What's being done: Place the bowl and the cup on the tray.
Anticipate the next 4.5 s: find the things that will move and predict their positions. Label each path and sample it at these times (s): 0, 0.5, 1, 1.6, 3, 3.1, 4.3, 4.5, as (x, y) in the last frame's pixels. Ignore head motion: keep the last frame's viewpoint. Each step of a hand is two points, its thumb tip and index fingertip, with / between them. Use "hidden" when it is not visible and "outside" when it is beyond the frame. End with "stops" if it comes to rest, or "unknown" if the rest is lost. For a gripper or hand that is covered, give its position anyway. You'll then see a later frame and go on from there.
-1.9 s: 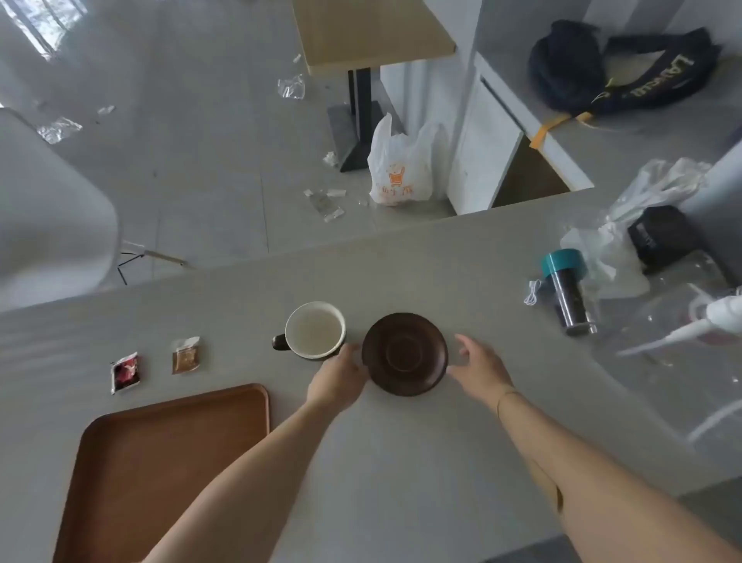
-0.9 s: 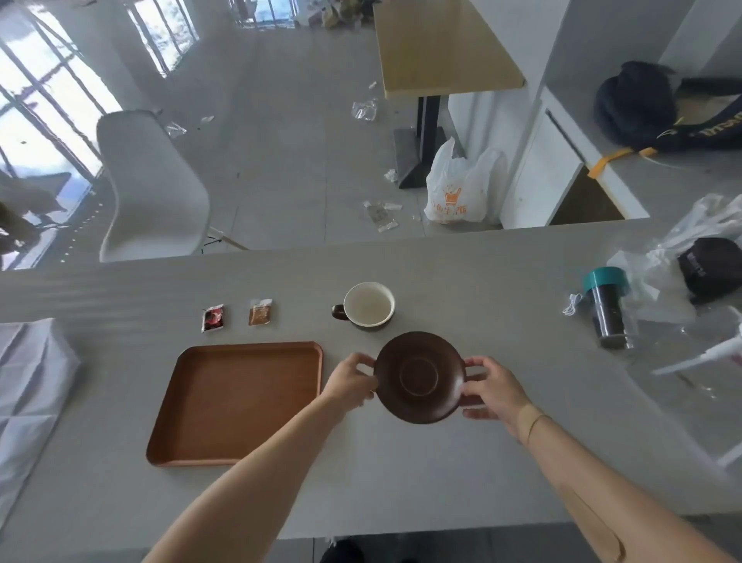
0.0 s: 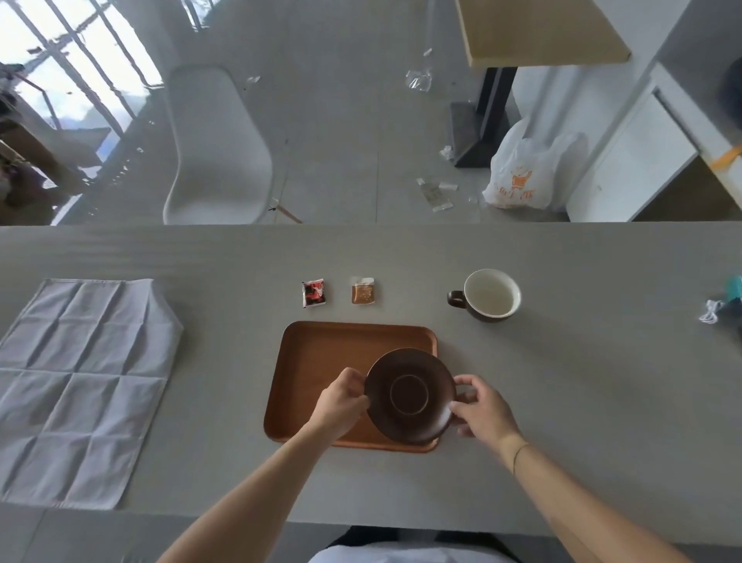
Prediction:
brown cup with white interior: (490, 295) (490, 295) (490, 295) (490, 295) (409, 357) (406, 370) (402, 385) (403, 385)
left hand: (364, 403)/(367, 386) (361, 398)/(363, 383) (359, 398)/(362, 384) (430, 309)/(429, 304) (370, 359)/(365, 373) (367, 370)/(360, 383) (366, 384)/(362, 394) (366, 385)/(366, 389)
right hand: (452, 406)/(451, 386) (445, 403)/(443, 385) (437, 403)/(439, 385) (485, 410)/(508, 381) (483, 400)/(510, 378) stops

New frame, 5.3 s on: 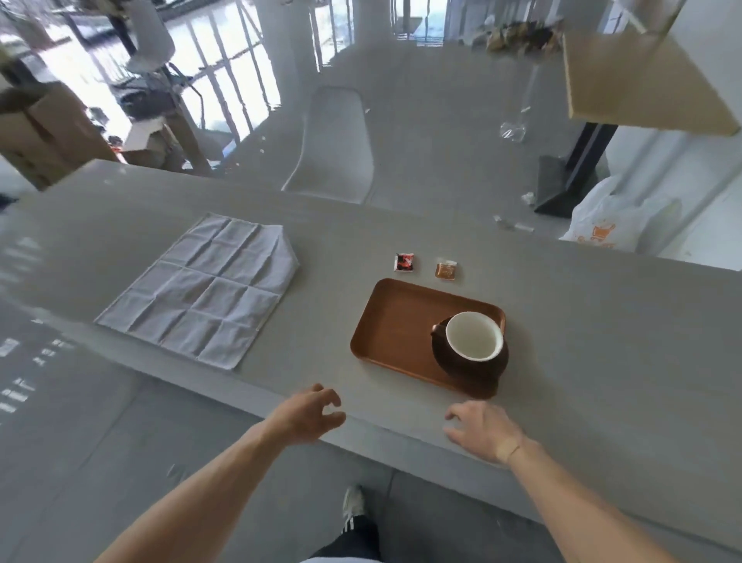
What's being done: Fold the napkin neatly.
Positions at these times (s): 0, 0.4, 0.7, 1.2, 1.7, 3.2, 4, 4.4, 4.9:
white cloth napkin: (209, 288) (209, 288) (209, 288) (209, 288) (209, 288) (173, 296) (220, 292) (219, 292) (211, 286)
left hand: (343, 412)/(339, 403) (191, 463)/(193, 450) (57, 499)/(64, 483) (37, 430)/(50, 417) (84, 353)/(98, 332) (77, 282)/(84, 289) (173, 237)/(176, 238) (183, 239)/(189, 232) (181, 242)/(179, 237)
right hand: (446, 425)/(445, 416) (283, 431)/(291, 420) (171, 440)/(184, 423) (142, 395)/(159, 378) (183, 359)/(196, 333) (192, 322)/(194, 324) (278, 259)/(281, 260) (266, 270)/(275, 258) (256, 263)/(265, 260)

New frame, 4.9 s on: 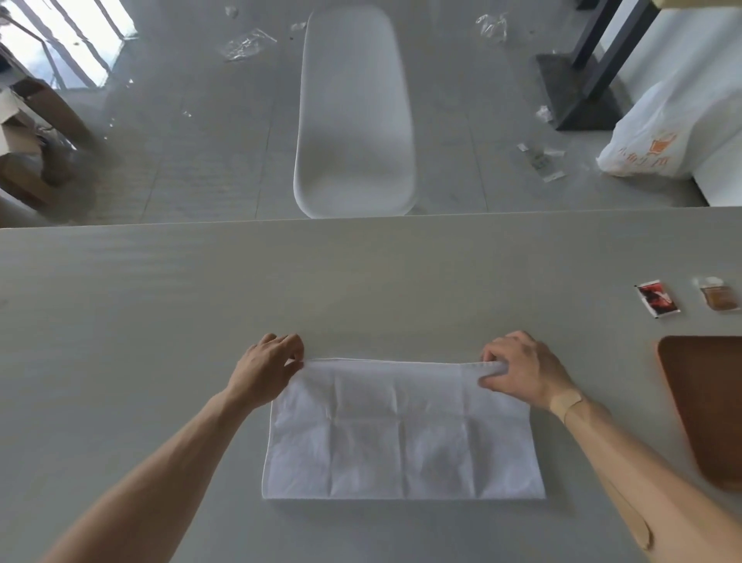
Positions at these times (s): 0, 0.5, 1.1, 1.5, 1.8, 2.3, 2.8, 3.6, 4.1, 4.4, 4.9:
left hand: (301, 364)/(297, 358) (280, 369)/(281, 353) (275, 375)/(275, 364) (270, 375)/(272, 370) (283, 365)/(285, 364) (300, 367)/(302, 344) (336, 378)/(331, 350) (372, 421)/(365, 382) (336, 386)/(324, 351) (320, 391)/(296, 360) (310, 416)/(286, 416)
right hand: (483, 381)/(493, 369) (509, 369)/(513, 354) (503, 368)/(502, 358) (510, 375)/(516, 372) (519, 366)/(520, 366) (525, 369)/(516, 349) (482, 391)/(484, 361) (455, 417)/(471, 381) (486, 395)/(500, 364) (508, 401)/(524, 371) (570, 459)/(575, 425)

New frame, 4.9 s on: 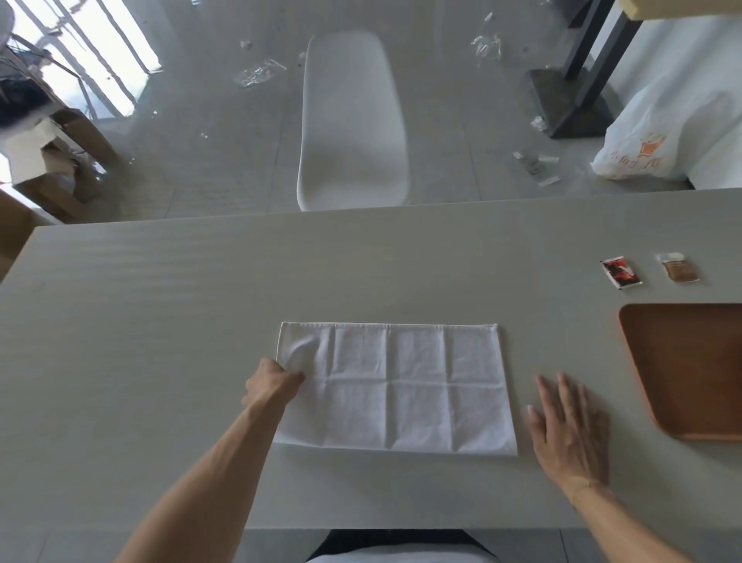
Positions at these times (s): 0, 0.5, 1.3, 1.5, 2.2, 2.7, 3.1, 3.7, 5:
white cloth napkin: (390, 387) (397, 385) (459, 380) (459, 380) (459, 384) (445, 387) (446, 389) stops
left hand: (300, 378)/(280, 378) (310, 362)/(309, 362) (491, 372)/(484, 363) (503, 382)/(495, 369) (429, 389)/(433, 369) (438, 376)/(426, 340) (438, 381)/(428, 340) (436, 361)/(438, 328) (417, 417)/(411, 378)
right hand: (531, 408)/(541, 384) (549, 406)/(558, 377) (548, 406)/(561, 375) (547, 406)/(561, 374) (554, 397)/(565, 373) (455, 381)/(473, 354) (454, 384)/(472, 356) (449, 362)/(457, 328) (462, 423)/(469, 386)

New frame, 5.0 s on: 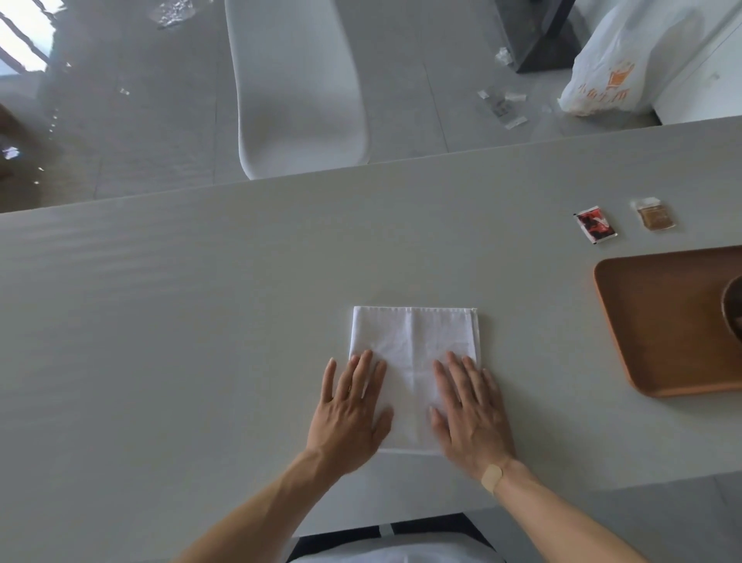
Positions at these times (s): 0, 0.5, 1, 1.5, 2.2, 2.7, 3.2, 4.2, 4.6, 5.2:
white cloth napkin: (414, 377) (414, 379) (415, 379) (417, 402) stops
left hand: (387, 408)/(379, 365) (365, 327)/(370, 294) (363, 319)/(365, 309) (351, 369)/(354, 364) (352, 436)/(357, 425) (377, 399)/(377, 390) (404, 407)/(394, 363) stops
right hand: (436, 407)/(441, 366) (442, 342)/(446, 300) (468, 318)/(454, 312) (481, 371)/(471, 367) (478, 451)/(470, 440) (446, 394)/(445, 376) (419, 410)/(427, 363) (420, 408)/(420, 365) (419, 415)/(419, 365) (425, 409)/(425, 363)

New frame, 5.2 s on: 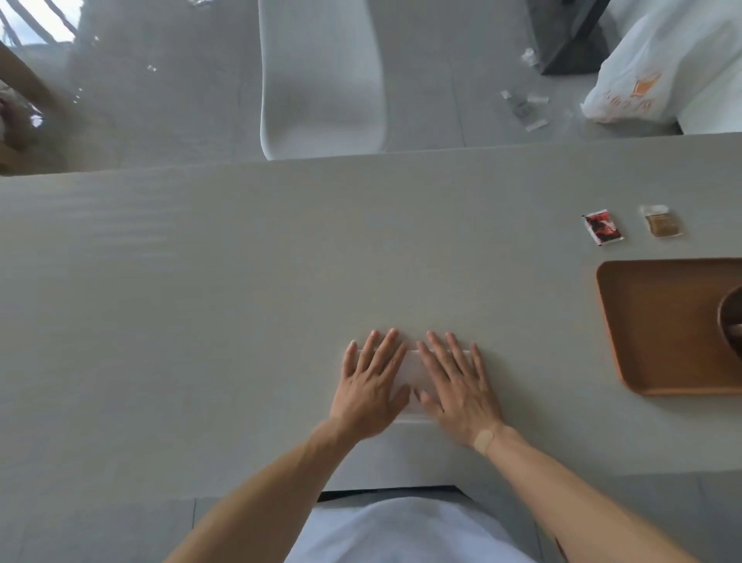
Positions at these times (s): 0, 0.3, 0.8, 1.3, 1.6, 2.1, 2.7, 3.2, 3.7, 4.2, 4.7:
white cloth napkin: (412, 384) (412, 387) (406, 392) (414, 384) (431, 379) (418, 376) (420, 379) (421, 372) stops
left hand: (407, 386)/(401, 343) (369, 391)/(358, 340) (347, 392)/(341, 377) (389, 365)/(380, 344) (440, 378)/(432, 352) (455, 367)/(440, 347) (379, 360)/(383, 340) (416, 374)/(408, 339) (420, 375)/(411, 341) stops
right hand: (421, 389)/(425, 347) (482, 396)/(499, 355) (495, 409)/(506, 366) (499, 392)/(512, 355) (496, 390)/(508, 356) (496, 391)/(509, 358) (485, 375)/(494, 344) (427, 377)/(434, 335) stops

